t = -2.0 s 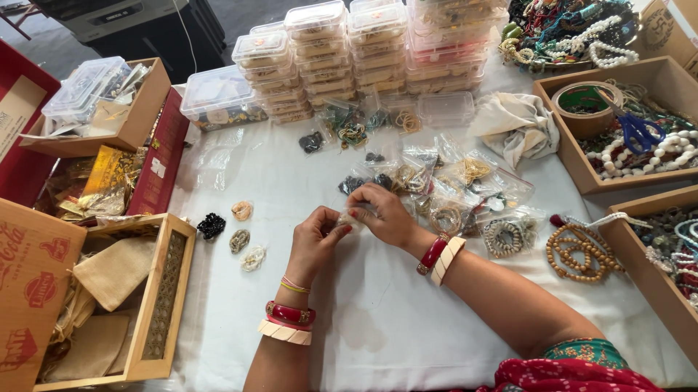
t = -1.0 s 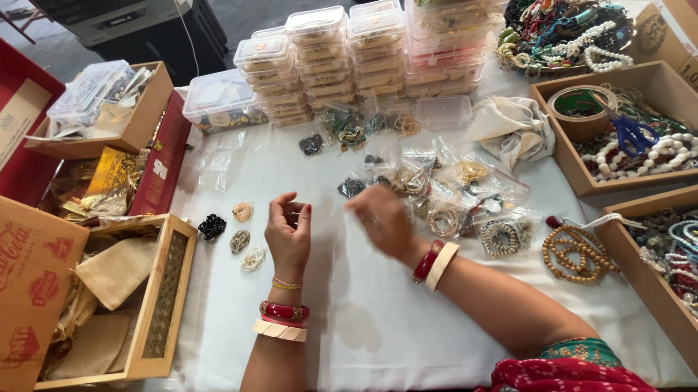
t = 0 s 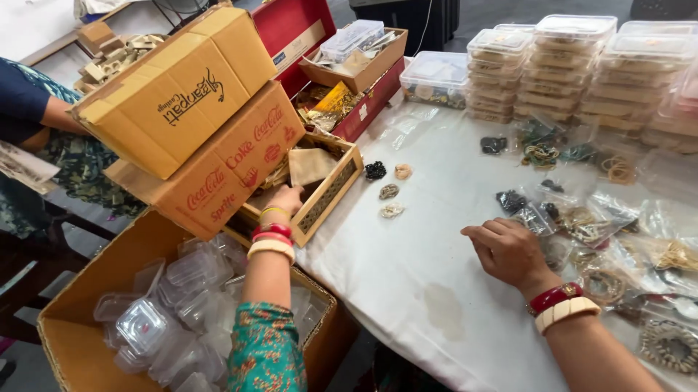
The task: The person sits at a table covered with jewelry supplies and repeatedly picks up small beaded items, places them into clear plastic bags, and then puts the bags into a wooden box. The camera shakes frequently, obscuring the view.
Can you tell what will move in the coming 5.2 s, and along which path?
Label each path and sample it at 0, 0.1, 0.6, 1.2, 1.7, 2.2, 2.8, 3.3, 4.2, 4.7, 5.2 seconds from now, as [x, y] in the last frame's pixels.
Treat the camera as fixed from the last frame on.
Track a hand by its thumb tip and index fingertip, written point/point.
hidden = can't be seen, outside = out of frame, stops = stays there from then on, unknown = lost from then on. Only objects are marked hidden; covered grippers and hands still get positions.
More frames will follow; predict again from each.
small clear zip bag: hidden hidden hidden [325, 163] [471, 197] [482, 180] [471, 200] [483, 204] [488, 211] [491, 204] [473, 190]
left hand: [301, 205]/[305, 192] [296, 200]/[298, 184] [310, 178]/[302, 179] [308, 155]/[317, 155] [472, 187]/[471, 175] [461, 190]/[467, 192] [476, 184]/[465, 194] [483, 195]/[473, 201] [490, 215]/[480, 171] [484, 226]/[488, 189] [451, 192]/[451, 178]
right hand: [472, 236]/[465, 233] [471, 236]/[464, 233] [470, 240]/[462, 237] [478, 237]/[469, 234] [472, 211]/[471, 198] [489, 193]/[488, 186] [472, 206]/[474, 201] [486, 200]/[480, 198] [497, 200]/[498, 198] [498, 209]/[500, 208] [483, 210]/[483, 203]

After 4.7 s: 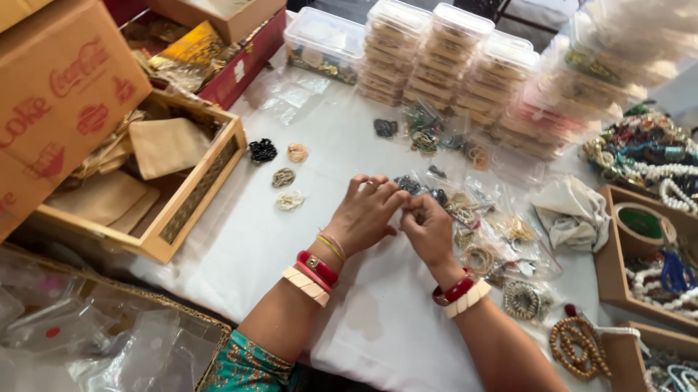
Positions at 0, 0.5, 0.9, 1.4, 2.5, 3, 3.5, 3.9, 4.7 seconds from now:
small clear zip bag: [402, 207] [400, 191] [371, 178] [374, 178] [372, 183] [371, 195] [370, 200] [377, 185] [383, 196]
white bead bracelet: [289, 200] [289, 200] [279, 209] hidden [377, 185] [376, 198] [371, 205] [379, 189] [382, 198]
left hand: [398, 231]/[406, 194] [372, 197]/[374, 182] [352, 180]/[346, 163] [363, 183]/[358, 161] [389, 195]/[383, 174] [368, 177]/[383, 181] [370, 176]/[385, 179] [384, 198]/[385, 180] [388, 205]/[385, 195]
right hand: [406, 210]/[407, 210] [391, 211]/[389, 203] [261, 218]/[268, 194] [387, 186]/[384, 178] [389, 186]/[392, 183] [385, 195]/[392, 190] [387, 198]/[386, 189] [398, 179]/[398, 164] [394, 181]/[396, 179]

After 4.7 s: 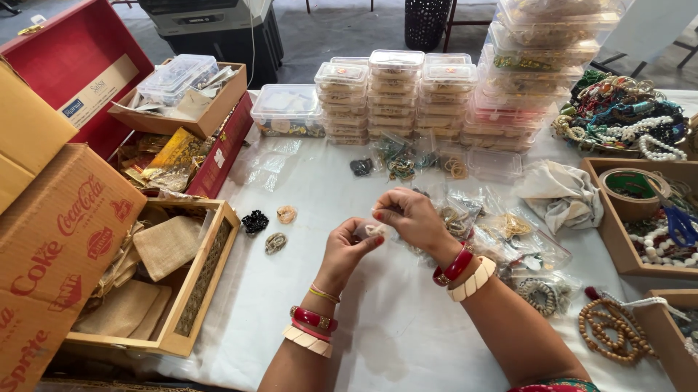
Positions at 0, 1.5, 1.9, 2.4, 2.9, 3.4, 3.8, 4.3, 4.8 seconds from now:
small clear zip bag: [377, 228] [396, 228] stops
left hand: [380, 237]/[376, 228] [331, 211]/[321, 207] [297, 209]/[290, 206] [180, 208]/[173, 211] [160, 293]/[158, 284] [184, 272]/[171, 267] [137, 285]/[136, 284] [220, 232]/[208, 237] [288, 212]/[289, 211]
right hand: [377, 214]/[379, 212] [401, 189]/[401, 180] [337, 280]/[332, 277] [340, 279]/[339, 279] [356, 281]/[356, 280] [362, 277]/[361, 277] [359, 278]/[356, 278] [359, 280]/[356, 280] [350, 262]/[344, 260]

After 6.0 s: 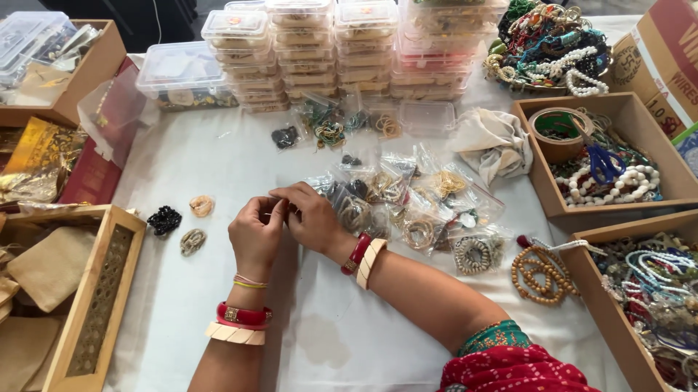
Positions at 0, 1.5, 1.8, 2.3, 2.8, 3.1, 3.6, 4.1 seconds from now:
small clear zip bag: [286, 207] [302, 192] [295, 198] [296, 200] [257, 208] [237, 207] [255, 201] [312, 206]
peach bead bracelet: [201, 206] [201, 206] [201, 206] [201, 206] [201, 206] [229, 201] [278, 193] [328, 185]
left hand: [283, 199]/[277, 203] [304, 220]/[276, 177] [306, 216]/[284, 178] [295, 214]/[282, 184] [265, 209]/[242, 183] [247, 210]/[219, 186] [260, 202]/[242, 181] [308, 223]/[301, 192]
right hand: [290, 207]/[277, 192] [303, 188]/[298, 183] [299, 196]/[294, 193] [297, 194]/[297, 186] [260, 229]/[246, 203] [205, 233]/[175, 212] [304, 257]/[287, 256] [322, 188]/[319, 175]

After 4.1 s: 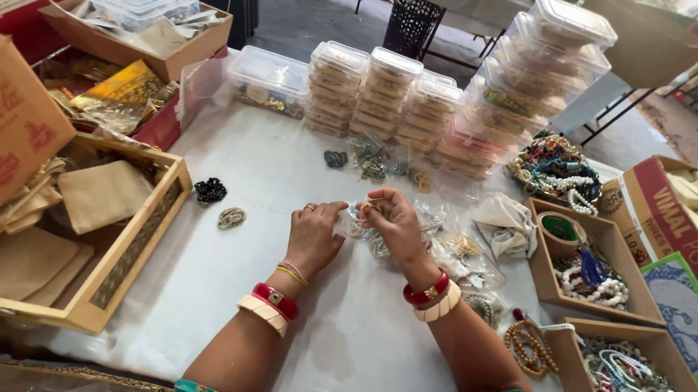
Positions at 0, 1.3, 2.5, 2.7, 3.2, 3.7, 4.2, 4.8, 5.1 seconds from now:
peach bead bracelet: [365, 208] hidden [349, 225] [343, 235] [339, 232] [352, 237] [346, 234] [352, 235] [354, 238]
left hand: [339, 235]/[344, 205] [356, 239]/[357, 229] [343, 213]/[351, 195] [343, 214]/[350, 196] [340, 214]/[346, 220] [340, 212]/[343, 215] [341, 214]/[341, 216] [349, 229]/[345, 226] [350, 235]/[348, 229]
right hand: [369, 208]/[369, 196] [358, 226]/[353, 219] [352, 221]/[363, 200] [353, 224]/[354, 217] [350, 235]/[356, 227] [361, 220]/[360, 218] stops

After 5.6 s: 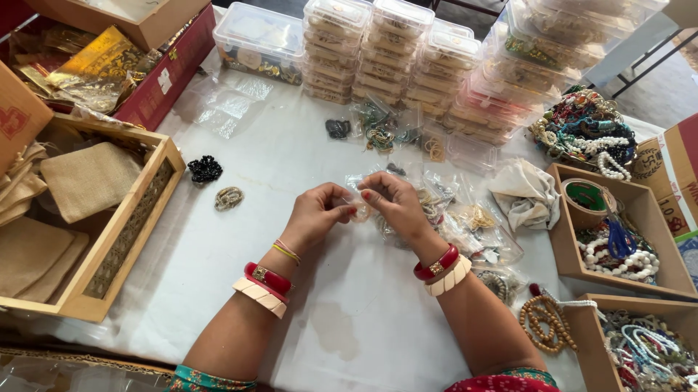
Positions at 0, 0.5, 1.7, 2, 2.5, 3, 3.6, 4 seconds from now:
small clear zip bag: [358, 203] [382, 165] stops
peach bead bracelet: [359, 211] [383, 168] stops
grey-gold bead bracelet: [228, 198] [228, 198] [230, 193] [250, 196] [247, 197] [251, 195] [258, 192] [290, 209]
black bead bracelet: [204, 169] [204, 169] [204, 169] [204, 169] [258, 184] [315, 201] [329, 226] [314, 237]
left hand: [352, 208]/[351, 201] [321, 177]/[307, 165] [228, 190]/[209, 187] [252, 195]/[237, 187] [235, 165]/[219, 149] [312, 202]/[319, 189] [264, 195]/[258, 180] [290, 209]/[295, 200]
right hand: [367, 191]/[365, 189] [408, 161]/[409, 149] [330, 246]/[328, 245] [331, 247]/[329, 245] [335, 242]/[333, 242] [334, 242]/[331, 239] [325, 236]/[323, 200] [313, 269]/[295, 250]

